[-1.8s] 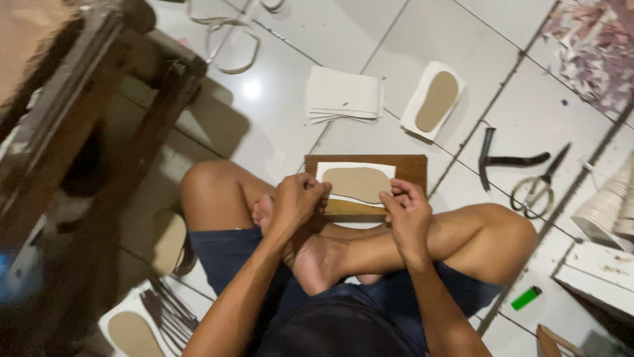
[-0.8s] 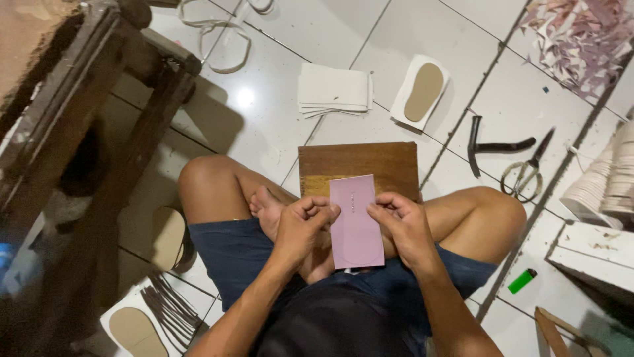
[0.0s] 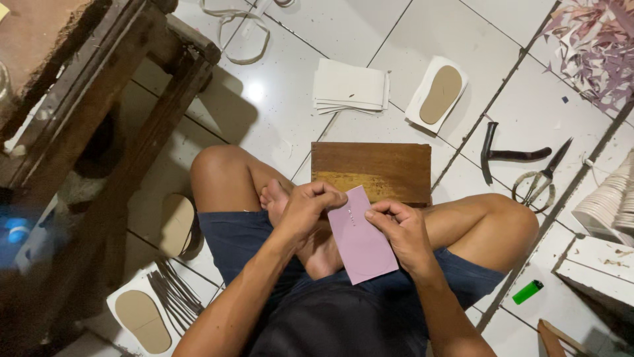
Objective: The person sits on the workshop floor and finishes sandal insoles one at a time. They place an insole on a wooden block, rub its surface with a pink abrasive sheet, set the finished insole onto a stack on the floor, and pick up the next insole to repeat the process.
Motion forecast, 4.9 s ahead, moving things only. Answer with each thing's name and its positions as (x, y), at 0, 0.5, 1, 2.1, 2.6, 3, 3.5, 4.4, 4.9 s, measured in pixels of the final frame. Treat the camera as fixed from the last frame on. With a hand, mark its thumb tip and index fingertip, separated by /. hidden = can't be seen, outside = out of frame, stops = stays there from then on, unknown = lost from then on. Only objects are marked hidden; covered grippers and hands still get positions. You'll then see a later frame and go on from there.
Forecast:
tan insole: hidden (368, 178) (449, 165) (366, 170) (365, 168) (360, 183) hidden hidden hidden
pink sheet with white back: (362, 235) (365, 179) (365, 167) (365, 167) (365, 169) (359, 183) (370, 230) (363, 224) (359, 236)
left hand: (340, 197)/(342, 200) (344, 182)/(352, 172) (335, 179)/(320, 159) (338, 167)/(332, 176) (338, 168)/(327, 180) (349, 205)/(347, 202) (345, 206)/(347, 204) (353, 224)/(352, 197) (337, 205)/(340, 206)
right hand: (368, 215)/(368, 214) (374, 202)/(373, 177) (447, 175)/(454, 161) (391, 179)/(399, 166) (388, 179)/(403, 159) (371, 206)/(374, 183) (390, 206)/(384, 207) (379, 212)/(382, 210) (378, 214)/(378, 215)

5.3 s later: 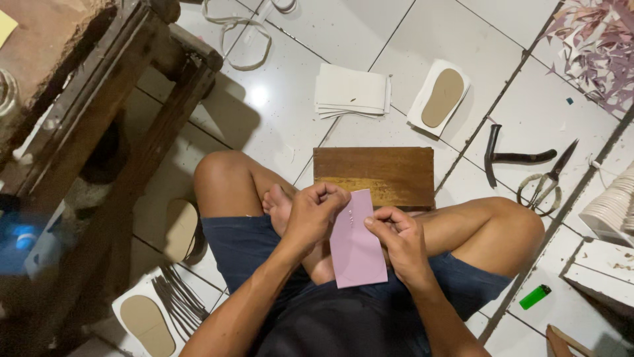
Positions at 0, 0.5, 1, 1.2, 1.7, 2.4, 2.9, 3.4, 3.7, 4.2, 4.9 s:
tan insole: hidden hidden hidden hidden hidden hidden (328, 227) (339, 207) (339, 211) (343, 204) (450, 154)
pink sheet with white back: (358, 239) (376, 174) (387, 174) (391, 175) (377, 169) (359, 180) (329, 227) (340, 209) (339, 211) (344, 206) (448, 155)
second tan insole: (180, 229) (180, 229) (180, 229) (180, 229) (180, 229) (180, 229) (180, 229) (180, 229) (180, 229) (175, 223) (211, 226)
left hand: (346, 195)/(348, 197) (346, 211)/(350, 179) (324, 221)/(339, 203) (326, 221)/(342, 203) (362, 234)/(359, 192) (333, 191)/(339, 189) (312, 205)/(325, 203) (334, 212)/(334, 200) (330, 209)/(335, 201) (188, 202)/(171, 196) (212, 213)/(197, 200)
right hand: (369, 222)/(369, 222) (397, 168)/(404, 159) (315, 203)/(313, 160) (328, 199)/(324, 158) (421, 182)/(420, 171) (381, 195)/(375, 196) (356, 219)/(346, 207) (360, 224)/(354, 217) (358, 223)/(353, 219) (362, 216)/(356, 210) (468, 173)/(466, 170)

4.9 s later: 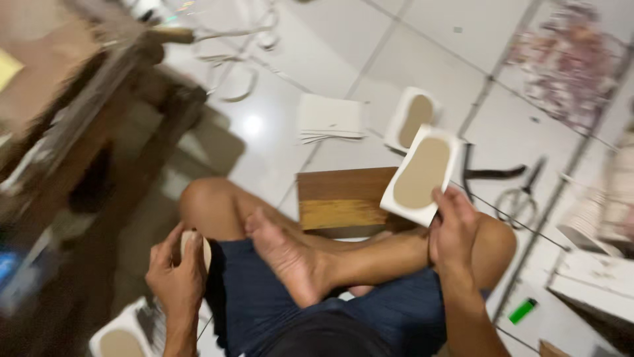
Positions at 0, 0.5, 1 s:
tan insole: (422, 174) (414, 118) (414, 118)
pink sheet with white back: (421, 175) (414, 120) (414, 120)
second tan insole: (196, 252) (283, 250) (321, 266)
left hand: (197, 239)/(183, 226) (280, 220)/(283, 207) (326, 237)/(324, 221)
right hand: (440, 191)/(438, 188) (414, 148)/(431, 131) (338, 128)/(337, 123)

